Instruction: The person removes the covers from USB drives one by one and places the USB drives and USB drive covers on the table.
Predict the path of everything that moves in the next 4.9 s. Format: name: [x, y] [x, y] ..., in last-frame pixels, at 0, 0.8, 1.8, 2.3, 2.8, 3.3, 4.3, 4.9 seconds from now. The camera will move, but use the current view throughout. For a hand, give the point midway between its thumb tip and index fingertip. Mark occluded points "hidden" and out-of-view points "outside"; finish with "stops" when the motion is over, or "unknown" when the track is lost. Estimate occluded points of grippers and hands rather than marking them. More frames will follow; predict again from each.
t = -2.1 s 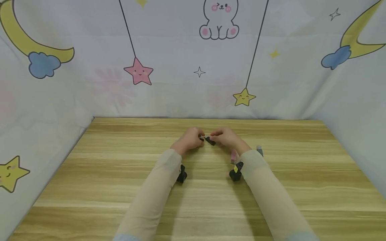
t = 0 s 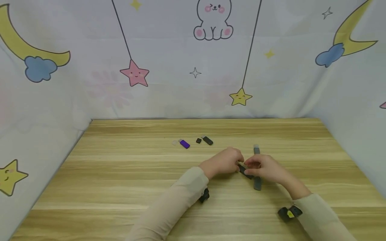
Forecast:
black rectangular USB drive: [247, 173] [245, 171] [236, 163] [226, 167] [220, 174] [216, 179] stops
small black USB cap: [240, 167] [239, 166] [226, 161] [215, 166] [211, 175] [209, 180] stops
left hand: [237, 165] [236, 168] [225, 164] [216, 169] [211, 176] [210, 179] stops
right hand: [240, 167] [239, 172] [229, 163] [217, 168] [209, 176] [207, 180] [206, 180] [208, 177]

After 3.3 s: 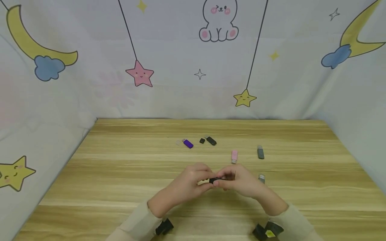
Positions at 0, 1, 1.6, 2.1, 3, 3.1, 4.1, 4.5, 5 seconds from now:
black rectangular USB drive: [220, 179] [221, 180] [220, 181] [224, 172] [240, 144] [241, 142] [243, 131] [241, 132] [239, 134]
small black USB cap: [212, 181] [211, 181] [210, 179] [210, 171] [217, 146] [218, 143] [226, 131] [227, 131] [228, 135]
left hand: [213, 180] [212, 182] [212, 180] [211, 172] [217, 149] [219, 146] [226, 132] [227, 132] [226, 135]
right hand: [210, 181] [209, 181] [211, 178] [215, 170] [231, 140] [232, 137] [235, 126] [234, 127] [232, 130]

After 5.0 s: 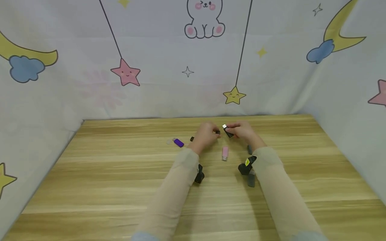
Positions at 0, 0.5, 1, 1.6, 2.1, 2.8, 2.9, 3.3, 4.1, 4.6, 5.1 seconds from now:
left hand: [217, 133] [217, 137] [217, 139] [217, 139] [217, 138] [220, 131] [221, 130] [223, 130] [223, 150] [219, 158] [218, 160]
right hand: [222, 128] [220, 131] [221, 133] [221, 133] [222, 133] [224, 128] [224, 127] [227, 127] [223, 142] [220, 148] [220, 151]

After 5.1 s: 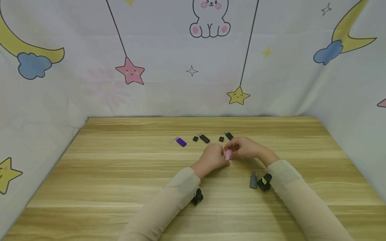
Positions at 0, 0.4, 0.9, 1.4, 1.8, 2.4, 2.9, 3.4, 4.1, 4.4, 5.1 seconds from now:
pink USB drive: [228, 154] [229, 154] [229, 153] [229, 151] [228, 149] [222, 165] [216, 180] [210, 189] [210, 189] [210, 189] [207, 186]
clear USB cap: [227, 159] [226, 158] [225, 156] [223, 153] [220, 150] [213, 167] [207, 181] [203, 190] [203, 190] [203, 189] [198, 185]
left hand: [221, 160] [222, 162] [221, 160] [220, 155] [222, 152] [212, 167] [206, 181] [204, 190] [204, 191] [203, 188] [199, 186]
right hand: [224, 151] [224, 153] [225, 153] [224, 151] [219, 150] [211, 166] [205, 181] [201, 190] [200, 189] [200, 187] [197, 185]

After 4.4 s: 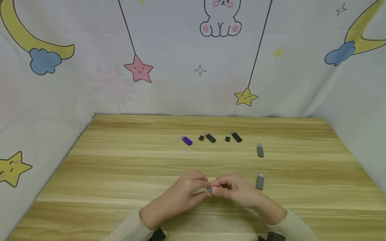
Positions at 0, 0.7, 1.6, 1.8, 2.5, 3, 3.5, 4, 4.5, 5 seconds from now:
pink USB drive: [216, 190] [213, 188] [199, 164] [197, 160] [194, 153] stops
clear USB cap: [209, 190] [204, 186] [188, 164] [184, 161] [181, 156] stops
left hand: [209, 189] [205, 187] [187, 164] [185, 161] [181, 157] stops
right hand: [206, 188] [203, 185] [191, 163] [189, 159] [187, 152] stops

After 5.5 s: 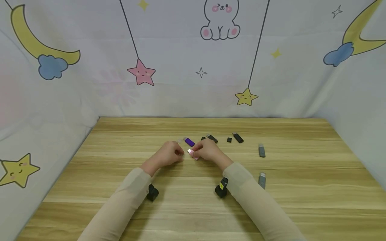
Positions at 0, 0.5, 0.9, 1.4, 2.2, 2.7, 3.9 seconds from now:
left hand: [181, 156] [181, 156] [181, 156] [181, 153] [198, 149] [220, 152] [248, 166]
right hand: [188, 152] [188, 152] [188, 152] [192, 149] [217, 145] [242, 152] [257, 175]

